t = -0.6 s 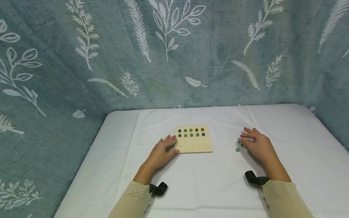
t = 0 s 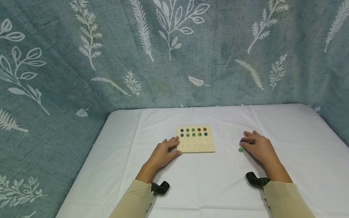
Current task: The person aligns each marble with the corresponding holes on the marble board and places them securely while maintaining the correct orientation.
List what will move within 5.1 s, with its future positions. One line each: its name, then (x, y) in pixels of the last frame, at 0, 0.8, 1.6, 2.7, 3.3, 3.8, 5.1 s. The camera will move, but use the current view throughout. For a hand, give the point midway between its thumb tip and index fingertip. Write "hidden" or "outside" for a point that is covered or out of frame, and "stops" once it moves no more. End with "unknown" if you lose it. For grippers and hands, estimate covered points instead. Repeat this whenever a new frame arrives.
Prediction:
blue glass marble: (242, 142) (241, 141) (218, 134) (206, 139) stops
right hand: (242, 139) (242, 139) (221, 133) (209, 138) (209, 137) (209, 137) (239, 130)

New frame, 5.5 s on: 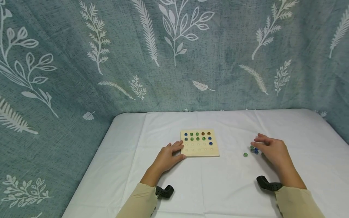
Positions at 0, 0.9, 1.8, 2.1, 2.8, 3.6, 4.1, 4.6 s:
green glass marble: (252, 147) (249, 147) (248, 147) (247, 145) (244, 142) (214, 146) (212, 149) (211, 149)
right hand: (253, 139) (249, 144) (248, 145) unknown

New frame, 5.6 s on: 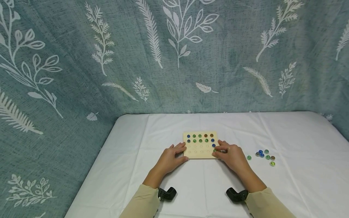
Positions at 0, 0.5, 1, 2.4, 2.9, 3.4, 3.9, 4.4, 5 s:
green glass marble: (249, 157) (249, 157) (249, 157) (249, 157) (249, 158) (249, 158) (248, 157) (243, 151) (217, 141)
right hand: (216, 149) (220, 146) (242, 141) (248, 155) (248, 157) (248, 157) (247, 155) (242, 149) (219, 139)

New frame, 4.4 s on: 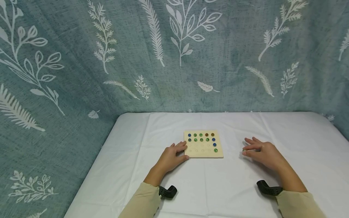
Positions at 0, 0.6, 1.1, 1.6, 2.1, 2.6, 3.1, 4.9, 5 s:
green glass marble: (244, 151) (218, 140) (210, 141) (208, 144) stops
right hand: (243, 149) (220, 138) (213, 140) (211, 143) (211, 143) (211, 143) (211, 142) (257, 150) (257, 151)

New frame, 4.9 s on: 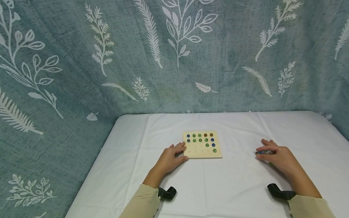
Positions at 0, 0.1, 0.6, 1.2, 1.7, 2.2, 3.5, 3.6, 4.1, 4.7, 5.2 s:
brownish green glass marble: (257, 153) (257, 153) (257, 153) (256, 153) (256, 153) (255, 153) (207, 141) (205, 141) (201, 144) stops
right hand: (255, 150) (256, 150) (255, 151) (255, 151) (254, 151) (254, 150) (209, 140) (207, 140) (203, 143) stops

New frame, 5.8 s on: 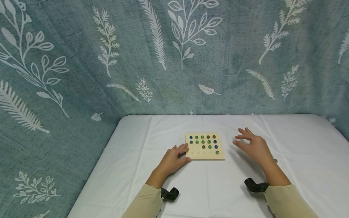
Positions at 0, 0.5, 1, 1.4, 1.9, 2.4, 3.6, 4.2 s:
blue glass marble: (263, 153) (263, 153) (263, 152) (262, 153) (261, 154) hidden (257, 149) (228, 141)
right hand: (235, 137) (266, 142) (263, 147) (262, 150) (260, 151) unknown

